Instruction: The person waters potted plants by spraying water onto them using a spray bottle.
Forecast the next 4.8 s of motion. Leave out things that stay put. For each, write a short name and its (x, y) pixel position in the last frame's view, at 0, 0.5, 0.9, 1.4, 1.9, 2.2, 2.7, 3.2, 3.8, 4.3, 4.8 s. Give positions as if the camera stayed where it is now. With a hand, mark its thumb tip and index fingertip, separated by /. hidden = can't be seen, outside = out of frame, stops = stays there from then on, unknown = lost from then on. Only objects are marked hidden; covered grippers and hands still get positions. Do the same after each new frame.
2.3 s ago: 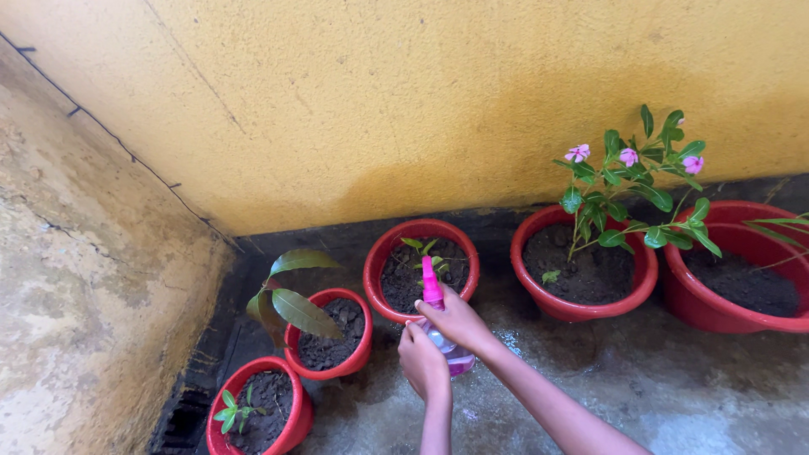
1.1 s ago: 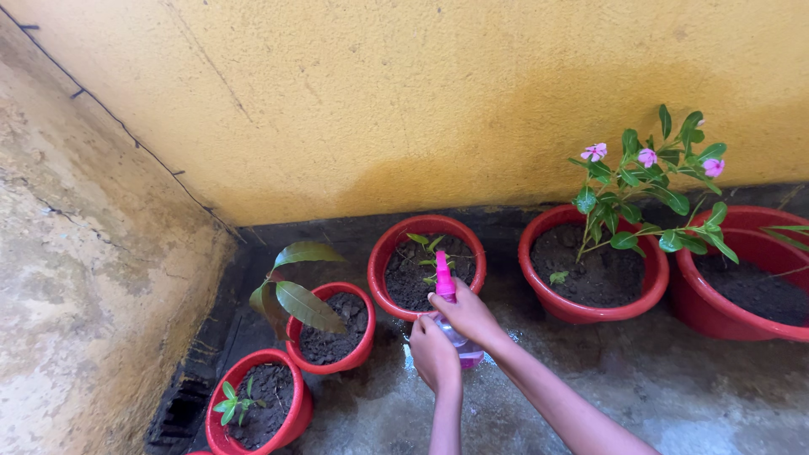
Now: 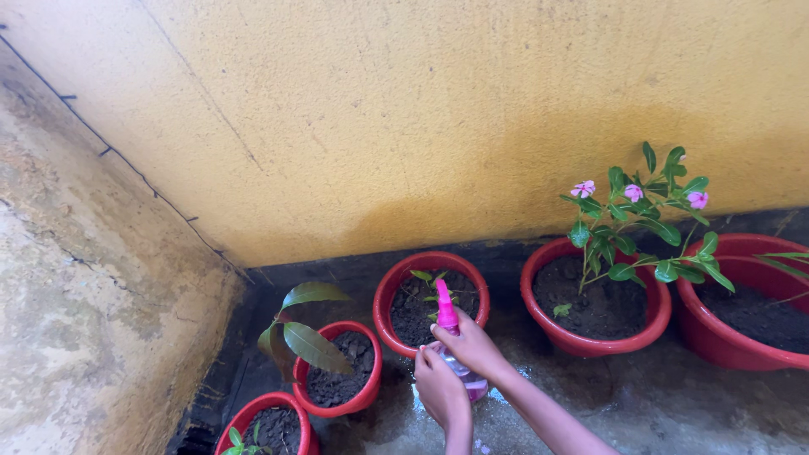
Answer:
clear spray bottle with pink nozzle: (456, 348) (450, 342) (441, 354) (434, 371) (423, 390) (422, 392) (432, 373) (421, 350) (429, 337) (439, 346) (434, 332)
left hand: (425, 347)/(440, 346) (416, 338)/(432, 341) (407, 351)/(421, 351) (399, 366)/(414, 371) (388, 383)/(401, 387) (388, 383)/(402, 387) (398, 367)/(412, 369) (386, 347)/(399, 351) (395, 331)/(406, 339) (406, 337)/(414, 346) (401, 332)/(415, 332)
right hand: (433, 328)/(438, 318) (428, 321)/(433, 319) (417, 332)/(426, 327) (416, 346)/(428, 335) (408, 363)/(425, 350) (406, 365)/(423, 348) (415, 347)/(427, 339) (402, 324)/(411, 322) (409, 309)/(415, 312) (425, 316)/(430, 321) (412, 309)/(420, 307)

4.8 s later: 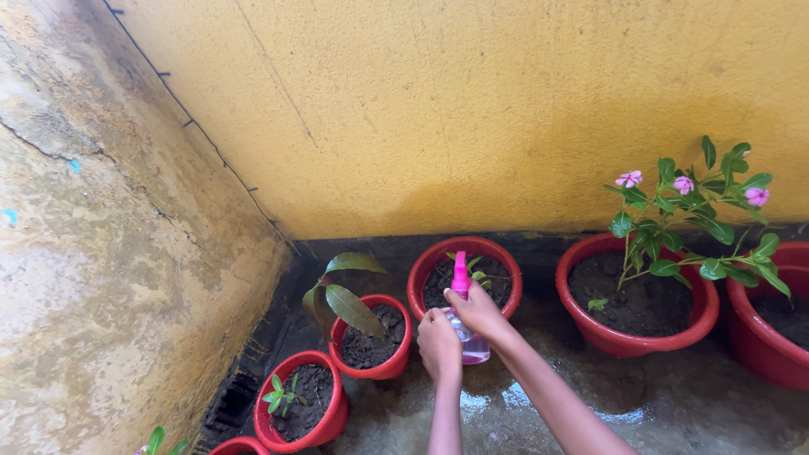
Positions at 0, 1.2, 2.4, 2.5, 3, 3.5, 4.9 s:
clear spray bottle with pink nozzle: (466, 315) (473, 314) (496, 316) (498, 316) (502, 313) (510, 315) (412, 351)
left hand: (434, 310)/(447, 312) (436, 304)/(444, 316) (470, 298)/(476, 294) (470, 298)/(475, 295) (475, 295)/(482, 295) (483, 298)/(494, 299) (379, 357)/(393, 354)
right hand: (447, 291)/(455, 291) (447, 302)/(454, 297) (475, 295)/(474, 300) (476, 295)/(473, 299) (480, 292)/(479, 299) (489, 294)/(489, 300) (389, 354)/(386, 335)

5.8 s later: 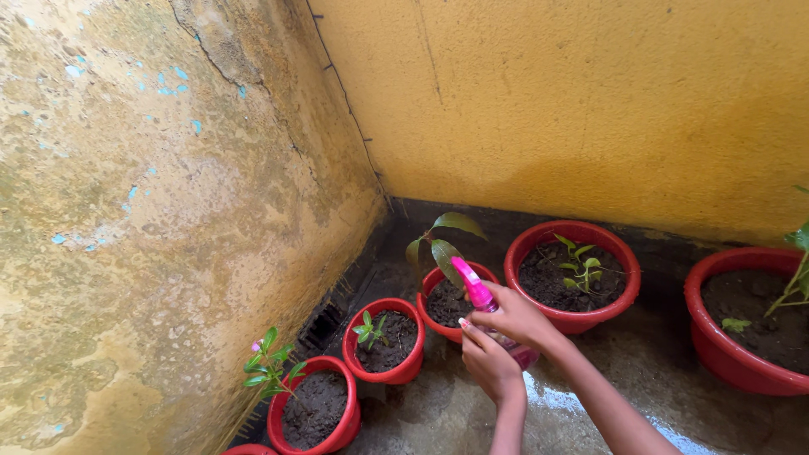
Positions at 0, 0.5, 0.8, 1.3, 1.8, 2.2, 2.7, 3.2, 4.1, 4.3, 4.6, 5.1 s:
clear spray bottle with pink nozzle: (496, 317) (485, 309) (475, 307) (477, 298) (487, 292) (495, 291) (511, 288) (502, 290) (427, 291) (432, 292) stops
left hand: (466, 321)/(479, 318) (454, 311)/(465, 305) (444, 309)/(454, 304) (445, 297)/(459, 296) (455, 287)/(469, 287) (464, 285)/(478, 288) (480, 278)/(488, 282) (470, 281)/(482, 286) (399, 288)/(417, 288) (402, 289)/(419, 290) (405, 287)/(422, 286) (406, 287)/(424, 284)
right hand: (470, 320)/(469, 299) (459, 309)/(460, 291) (450, 305)/(452, 290) (452, 293)/(450, 279) (466, 285)/(463, 271) (472, 282)/(470, 268) (490, 275)/(491, 266) (479, 279)/(483, 271) (403, 281)/(417, 282) (407, 284)/(423, 288) (411, 274)/(418, 282) (418, 276)/(422, 279)

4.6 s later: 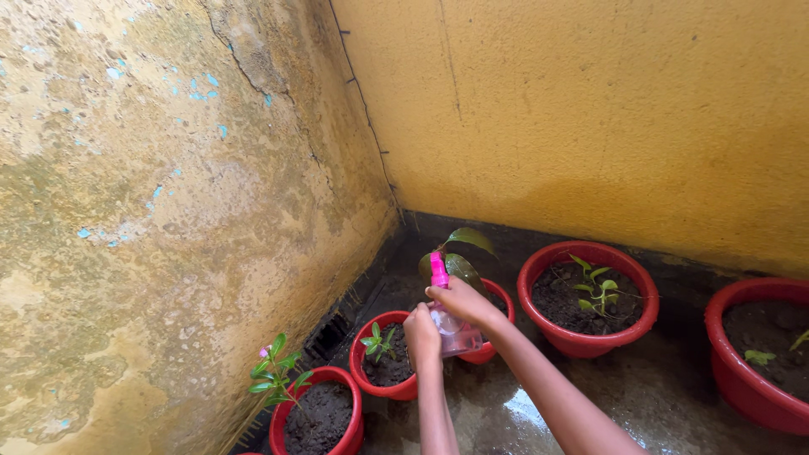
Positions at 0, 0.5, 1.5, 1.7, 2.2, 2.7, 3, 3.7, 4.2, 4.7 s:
clear spray bottle with pink nozzle: (450, 307) (454, 307) (456, 311) (458, 312) (471, 313) (483, 318) (493, 327) (458, 311) (453, 320) (466, 325)
left hand: (421, 303)/(437, 303) (422, 303)/(440, 301) (426, 308)/(443, 307) (429, 306)/(445, 307) (440, 305)/(454, 310) (455, 307)/(467, 312) (470, 316)/(486, 323) (440, 297)/(455, 294) (438, 304)/(454, 307) (448, 307)/(465, 313)
right hand: (428, 290)/(434, 298) (435, 292)/(438, 296) (436, 296)/(441, 302) (437, 296)/(443, 303) (449, 294)/(451, 297) (466, 299)/(466, 303) (478, 308)/(477, 315) (438, 296)/(437, 299) (433, 304)/(435, 308) (447, 306)/(448, 309)

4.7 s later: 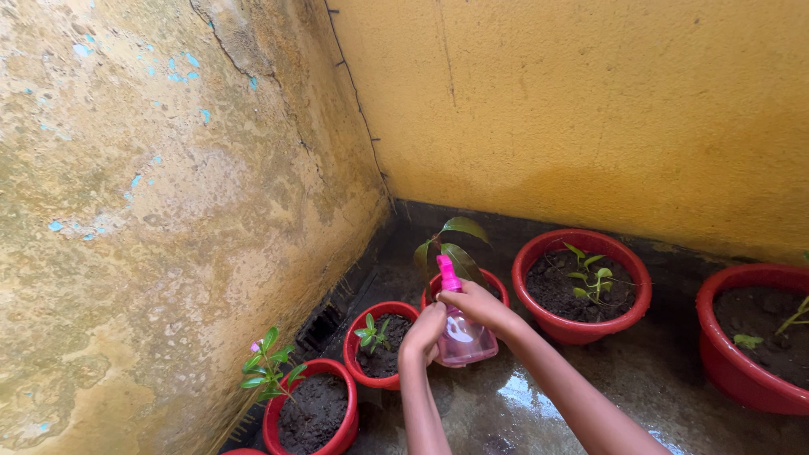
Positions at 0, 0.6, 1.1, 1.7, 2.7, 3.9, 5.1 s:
clear spray bottle with pink nozzle: (460, 315) (473, 318) (498, 331) (505, 362) (511, 364) (508, 358) (515, 358)
left hand: (442, 297)/(459, 302) (457, 305)/(470, 310) (487, 308)/(493, 318) (502, 385)/(517, 354) (513, 394)/(519, 346) (511, 389)/(510, 339) (515, 390)/(497, 338)
right hand: (441, 296)/(442, 300) (456, 297)/(456, 298) (483, 311)/(475, 307) (492, 340)/(483, 330) (494, 344)/(488, 341) stops

